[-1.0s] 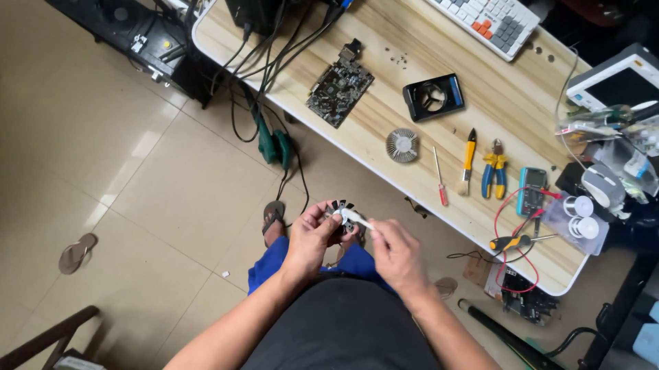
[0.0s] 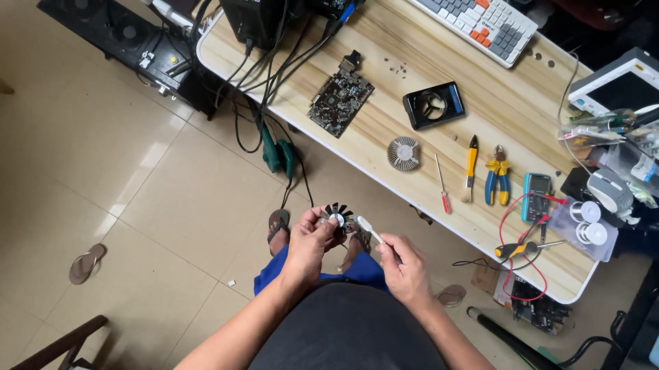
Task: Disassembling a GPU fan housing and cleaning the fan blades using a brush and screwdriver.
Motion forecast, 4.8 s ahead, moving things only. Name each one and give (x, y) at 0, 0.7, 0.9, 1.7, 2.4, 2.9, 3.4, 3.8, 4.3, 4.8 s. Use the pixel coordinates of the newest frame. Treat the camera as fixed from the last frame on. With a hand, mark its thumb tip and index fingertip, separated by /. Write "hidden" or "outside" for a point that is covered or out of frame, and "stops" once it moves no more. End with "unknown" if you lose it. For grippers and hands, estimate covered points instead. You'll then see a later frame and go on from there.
small black GPU fan with white hub: (337, 220) (344, 226) (340, 229) (342, 232) (342, 230) (342, 237) (341, 230) (346, 225) (342, 222) (345, 227)
white toothbrush: (377, 235) (365, 232) (374, 240) (367, 241) (367, 242) (379, 250) (367, 241) (381, 234) (386, 236) (378, 235)
left hand: (334, 218)/(332, 215) (341, 219)/(343, 220) (337, 222)/(339, 223) (337, 224)/(339, 227) (335, 226)/(340, 224) (336, 229)/(341, 228) (337, 224)/(340, 228) (340, 220)/(343, 220) stops
right hand: (385, 246)/(380, 240) (372, 239)/(365, 232) (386, 246)/(378, 238) (378, 247)/(372, 237) (378, 251)/(373, 244) (388, 255)/(382, 245) (382, 250)/(377, 238) (393, 247)/(388, 235) (391, 248)/(387, 236) (387, 248)/(380, 235)

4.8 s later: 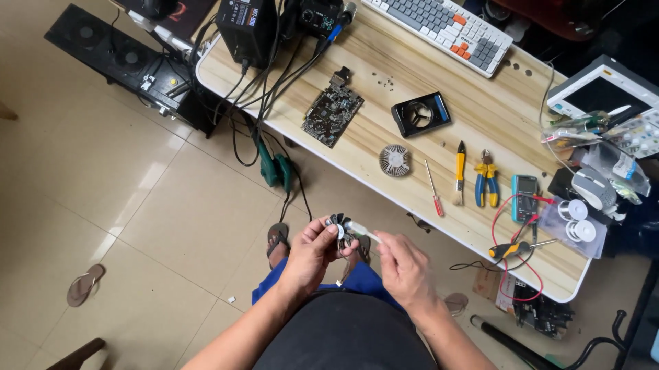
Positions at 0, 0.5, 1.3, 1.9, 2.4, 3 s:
white toothbrush: (372, 235) (372, 241) (364, 243) (370, 241) (369, 236) (387, 239)

